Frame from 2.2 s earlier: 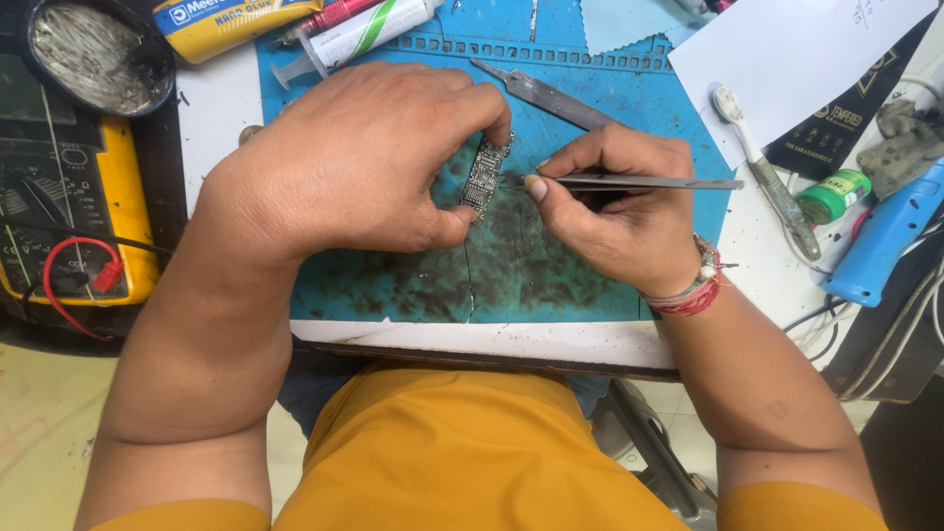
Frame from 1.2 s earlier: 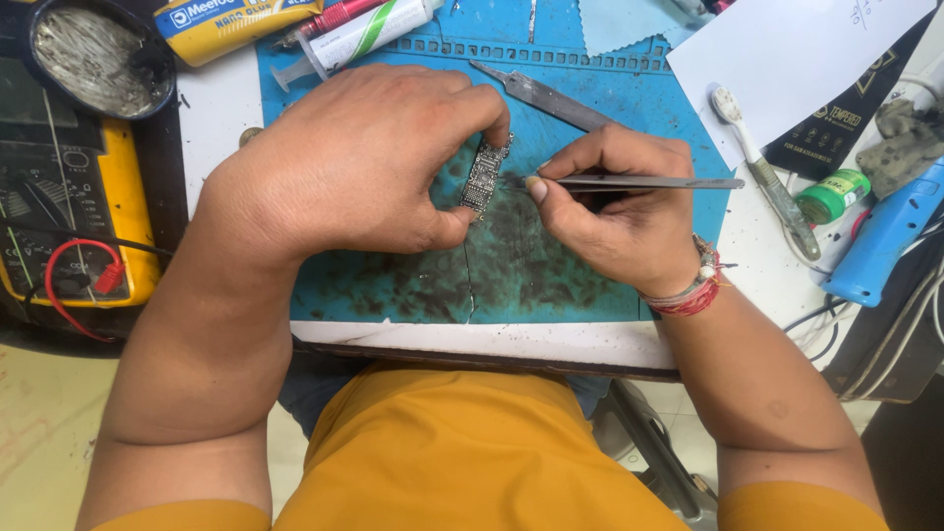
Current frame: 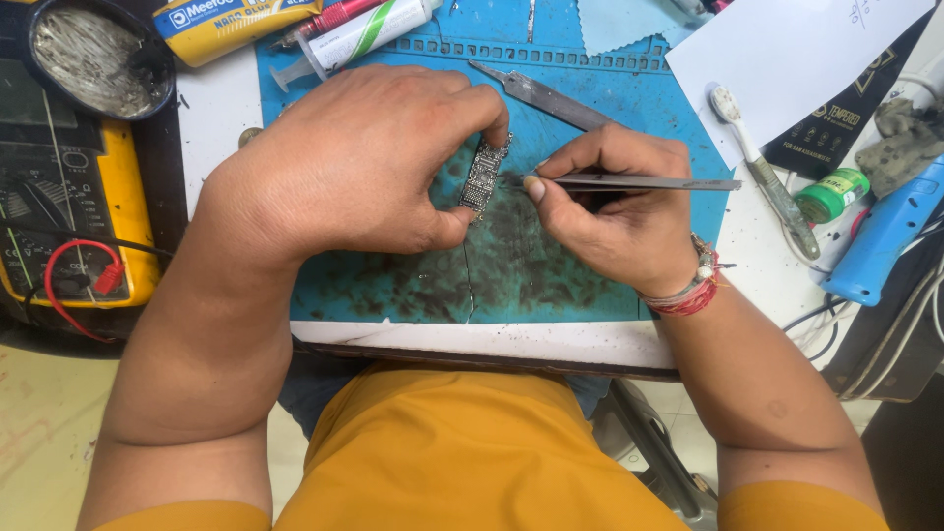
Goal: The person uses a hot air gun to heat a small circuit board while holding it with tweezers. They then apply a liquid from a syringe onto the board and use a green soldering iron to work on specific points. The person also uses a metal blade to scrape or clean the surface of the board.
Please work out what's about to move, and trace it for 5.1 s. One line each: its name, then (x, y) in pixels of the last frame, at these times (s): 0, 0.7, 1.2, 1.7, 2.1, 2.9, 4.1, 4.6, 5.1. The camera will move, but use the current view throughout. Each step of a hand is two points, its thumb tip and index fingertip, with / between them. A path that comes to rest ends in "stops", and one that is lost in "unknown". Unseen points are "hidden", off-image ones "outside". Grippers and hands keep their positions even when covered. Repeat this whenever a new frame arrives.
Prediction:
metal tweezers: (621, 181) (620, 182) (623, 180) (619, 185) (621, 184) (621, 185) (625, 183) (622, 208) (675, 150)
left hand: (460, 217)/(485, 137) (460, 214)/(485, 137) (460, 214)/(485, 137) (460, 214)/(485, 137) (460, 216)/(485, 135) (462, 214)/(487, 137) (460, 215)/(486, 137) (499, 227)/(484, 207) (380, 74)/(369, 35)
right hand: (534, 185)/(552, 177) (534, 182)/(552, 177) (536, 182)/(553, 177) (534, 186)/(549, 179) (536, 185)/(553, 180) (536, 185)/(554, 181) (540, 186)/(559, 182) (535, 214)/(550, 197) (592, 138)/(601, 109)

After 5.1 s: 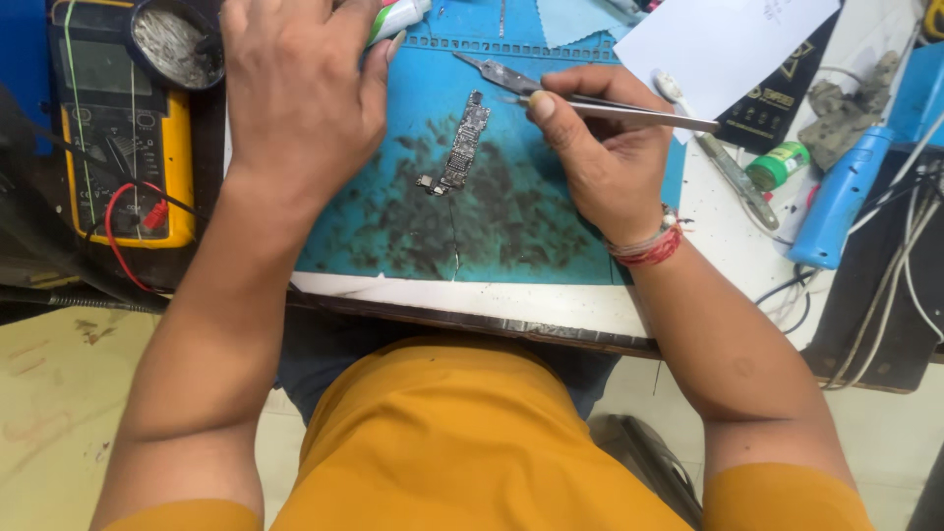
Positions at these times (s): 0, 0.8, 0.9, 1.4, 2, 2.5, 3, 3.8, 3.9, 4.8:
metal tweezers: (608, 111) (594, 121) (596, 136) (580, 152) (575, 159) (575, 144) (577, 112) (562, 167) (552, 184) (547, 207)
white syringe with green stripe: (386, 22) (404, 96) (410, 103) (425, 99) (430, 103) (433, 102) (383, 63) stops
left hand: (385, 49)/(378, 21) (407, 108)/(398, 83) (413, 116)/(402, 91) (420, 114)/(418, 83) (418, 113)/(419, 86) (414, 105)/(422, 81) (371, 98)/(373, 45) (455, 174)/(446, 133) (455, 173)/(446, 132) (457, 175)/(445, 139)
right hand: (543, 103)/(550, 83) (535, 118)/(540, 89) (534, 125)/(537, 106) (515, 140)/(521, 123) (512, 136)/(515, 126) (510, 131)/(513, 114) (537, 116)/(536, 92) (522, 151)/(518, 126) (516, 166)/(513, 142) (520, 178)/(507, 163)

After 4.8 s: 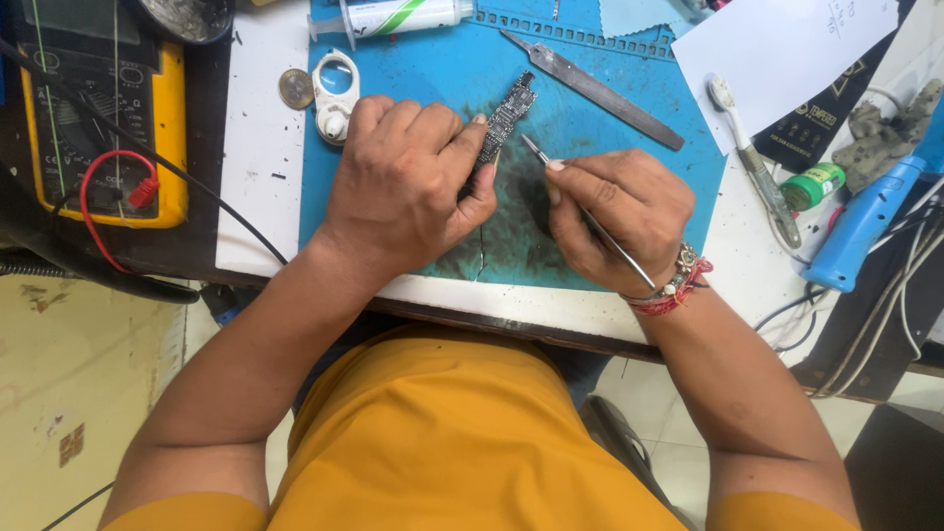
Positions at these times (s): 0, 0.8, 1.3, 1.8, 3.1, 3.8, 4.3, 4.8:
metal tweezers: (590, 215) (584, 225) (409, 152) (383, 171) (408, 152) stops
left hand: (487, 167)/(478, 126) (507, 183)/(532, 151) (462, 139)/(453, 130) (458, 165)/(441, 154) (462, 141)/(457, 121) (460, 142)/(455, 126) stops
right hand: (560, 179)/(553, 164) (551, 186)/(550, 170) outside outside (566, 156)/(584, 157) (566, 161)/(581, 158) (573, 161)/(589, 158) (562, 170)/(584, 162)

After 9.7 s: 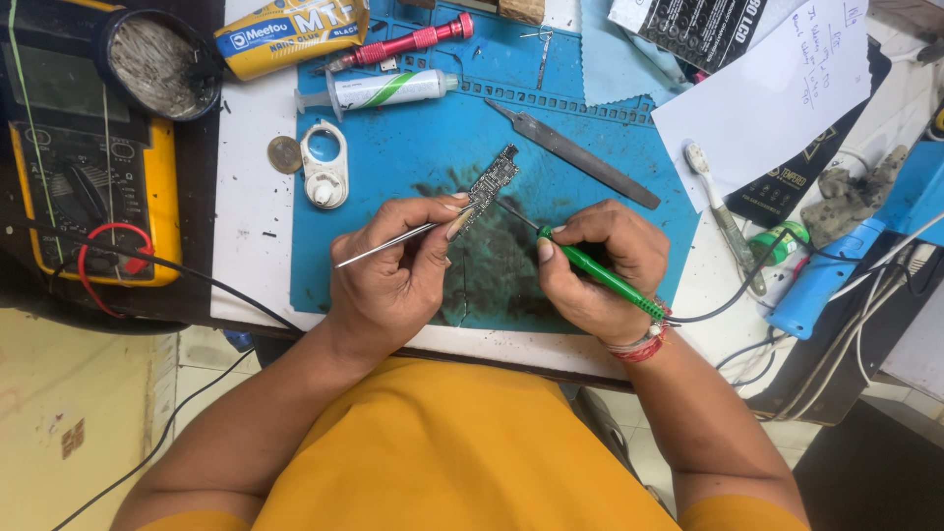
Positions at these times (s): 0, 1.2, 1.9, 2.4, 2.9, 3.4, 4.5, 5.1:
green soldering iron: (590, 264) (587, 262) (587, 263) (587, 263) (589, 262) (587, 262) (605, 244) (601, 249)
right hand: (545, 239)/(568, 238) (544, 238)/(564, 237) (545, 238)/(565, 237) (544, 239)/(564, 238) (547, 237)/(567, 236) (546, 238)/(565, 236) (562, 224)/(576, 217) (556, 229)/(570, 225)

